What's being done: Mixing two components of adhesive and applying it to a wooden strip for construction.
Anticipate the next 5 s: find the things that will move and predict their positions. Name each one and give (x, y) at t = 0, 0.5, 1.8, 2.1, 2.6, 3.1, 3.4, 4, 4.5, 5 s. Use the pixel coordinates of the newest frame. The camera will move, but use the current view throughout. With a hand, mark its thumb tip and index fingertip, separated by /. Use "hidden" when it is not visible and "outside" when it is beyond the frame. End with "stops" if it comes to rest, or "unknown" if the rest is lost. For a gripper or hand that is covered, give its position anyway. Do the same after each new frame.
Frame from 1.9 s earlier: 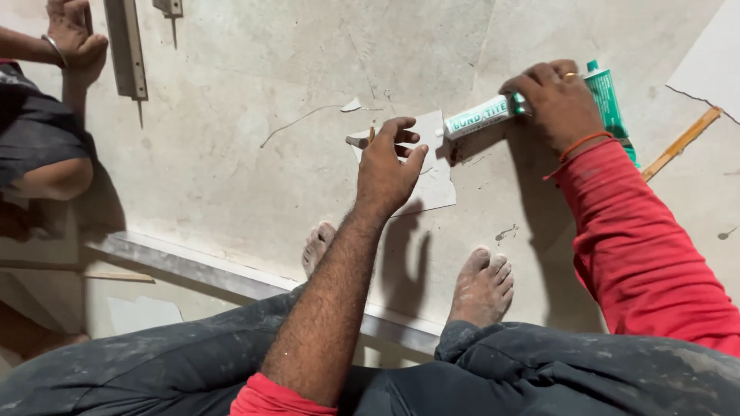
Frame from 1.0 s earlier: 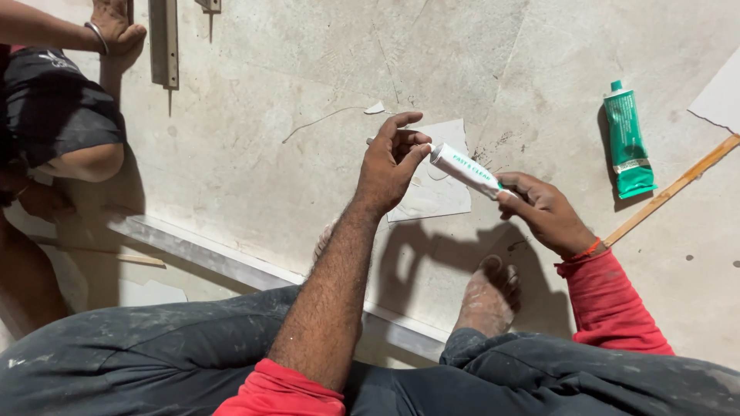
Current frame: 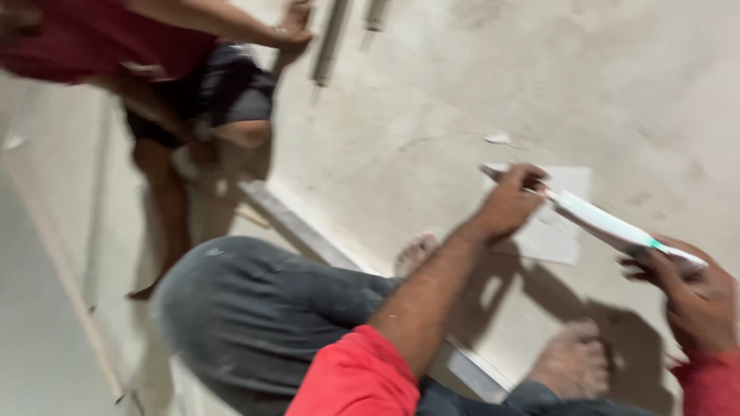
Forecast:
white Bond Tite adhesive tube: (620, 230) (632, 244) (627, 259) (613, 252) (572, 225) (579, 204) (579, 202) (578, 204) (580, 199) (585, 197)
small white tube cap: (548, 194) (559, 211) hidden hidden hidden hidden hidden (390, 222) stops
left hand: (541, 191)/(535, 172) (561, 201)/(549, 191) (508, 221)/(506, 196) (546, 205)/(544, 180) (587, 220)/(579, 178) (583, 200)/(570, 170) (583, 196)/(572, 167) (580, 195)/(568, 171) stops
right hand: (649, 256)/(642, 241) (684, 260)/(658, 252) (672, 272)/(658, 260) (657, 249)/(652, 243) (583, 216)/(596, 216) (592, 220)/(591, 207) (580, 212)/(575, 204) (580, 211)/(569, 206) (565, 213)/(562, 208) (564, 213)/(569, 215)

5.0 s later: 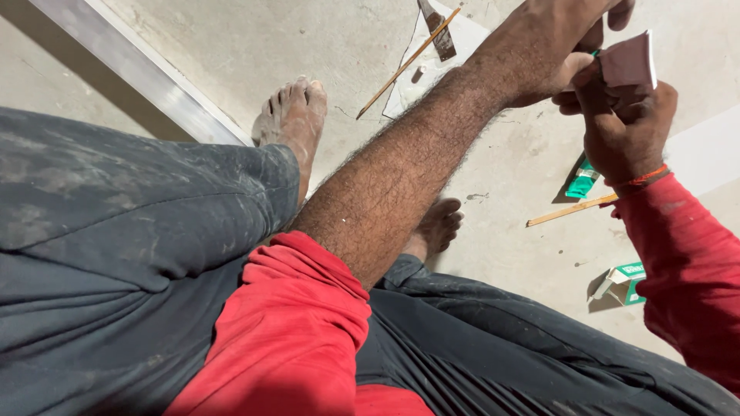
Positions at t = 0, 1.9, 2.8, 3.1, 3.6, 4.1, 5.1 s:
white Bond Tite adhesive tube: (607, 65) hidden (551, 112) (548, 121) (544, 123) (544, 124) (536, 128)
left hand: (592, 58)/(612, 25) (572, 47)/(540, 68) (539, 62)/(544, 84) (535, 62)/(543, 91) (532, 59)/(539, 100) (530, 60)/(538, 100) (539, 73)/(538, 104)

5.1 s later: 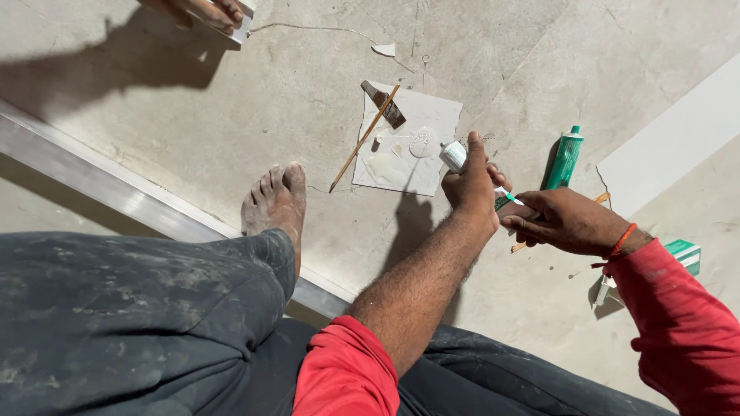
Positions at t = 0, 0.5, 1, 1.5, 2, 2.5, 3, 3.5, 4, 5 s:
white Bond Tite adhesive tube: (483, 181) (483, 181) (475, 173) (469, 170) (468, 169) (469, 170) (488, 179) (488, 174) (480, 165) (485, 160)
left hand: (474, 135)/(481, 159) (476, 134)/(483, 161) (469, 135)/(483, 162) (467, 137)/(482, 163) (469, 136)/(483, 162) (474, 135)/(484, 163) (473, 135)/(487, 163) (473, 135)/(489, 157) (480, 141)/(475, 163) (391, 145)/(389, 122)
right hand: (502, 224)/(505, 216) (502, 221)/(510, 220) (498, 186)/(498, 210) (497, 187)/(499, 203) (496, 186)/(507, 204) (500, 186)/(510, 204) (505, 195)/(503, 191) (504, 205)/(517, 206) (491, 205)/(497, 155) (485, 198)/(485, 146)

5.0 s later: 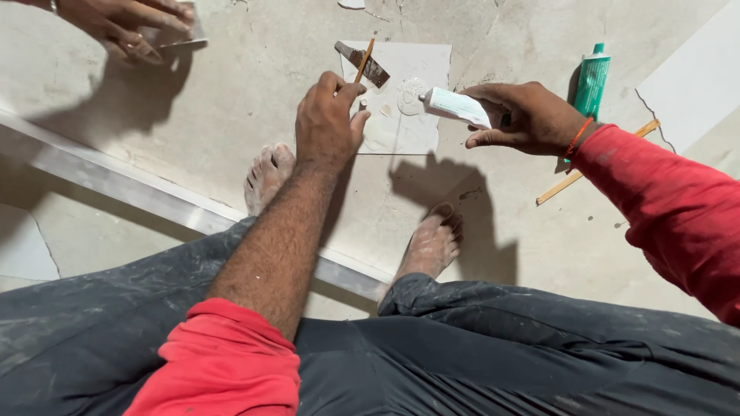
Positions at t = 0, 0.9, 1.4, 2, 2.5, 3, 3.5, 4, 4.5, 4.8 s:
white Bond Tite adhesive tube: (465, 109) (463, 106) (464, 106) (455, 104) (452, 102) (455, 99) (453, 101) (454, 100) (453, 76) (455, 92)
left hand: (366, 115)/(359, 91) (367, 98)/(362, 85) (474, 108)/(445, 107) (460, 100)/(442, 102) (457, 98)/(443, 101) (458, 97)/(441, 104) (457, 97)/(444, 104) (458, 98)/(444, 107) (360, 101)/(350, 80) (359, 100)/(350, 78)
right hand: (471, 150)/(464, 94) (472, 146)/(472, 97) (475, 148)/(477, 104) (478, 147)/(474, 98) (476, 143)/(472, 94) (470, 145)/(476, 100) (470, 142)/(474, 96) (466, 139)/(470, 91) (460, 111)/(465, 64) (465, 122)/(466, 80)

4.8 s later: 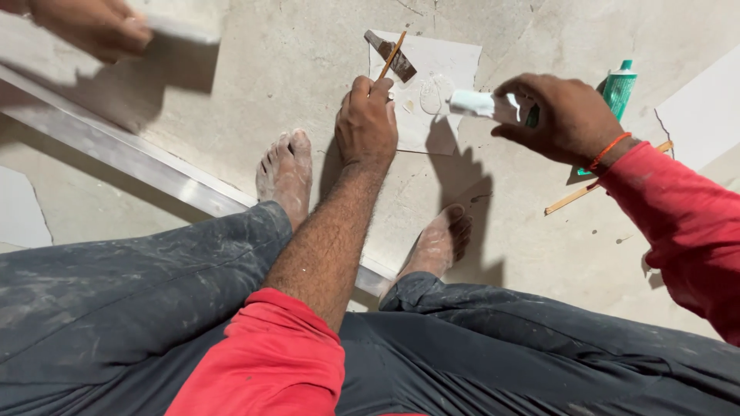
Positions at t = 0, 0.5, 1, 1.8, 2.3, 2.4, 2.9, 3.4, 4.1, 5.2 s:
white Bond Tite adhesive tube: (491, 106) (476, 71) (520, 86) (501, 131) (494, 134) (493, 134) (493, 134) (493, 132) (533, 136) (592, 117)
small white tube cap: (391, 94) hidden hidden (474, 101) (467, 107) (466, 106) (468, 104) (493, 98) (524, 90) (607, 70)
left hand: (391, 105)/(385, 83) (394, 103)/(389, 88) (387, 106)/(388, 99) (475, 103)/(471, 98) (464, 108)/(465, 102) (464, 107)/(467, 100) (463, 105)/(466, 98) (476, 99)/(479, 89) (433, 82)/(428, 56) (379, 102)/(370, 85)
right hand: (499, 137)/(503, 95) (486, 83)/(494, 63) (535, 89)/(521, 70) (495, 161)/(513, 120) (491, 162)/(506, 126) (491, 162)/(504, 126) (492, 159)/(500, 126) (497, 158)/(501, 125) (525, 154)/(522, 137) (592, 139)/(613, 124)

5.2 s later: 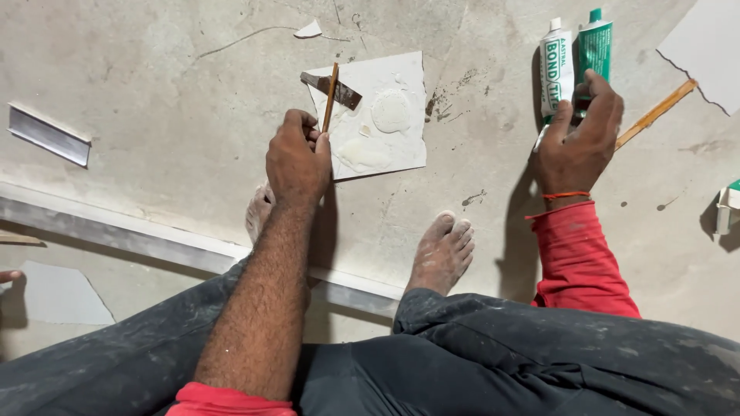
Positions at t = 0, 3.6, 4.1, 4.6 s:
flat yellowish wooden strip: (643, 124) hidden hidden (359, 84)
left hand: (323, 139)/(309, 126) (295, 228)/(301, 217) (290, 235)/(287, 227) (276, 233)/(285, 216)

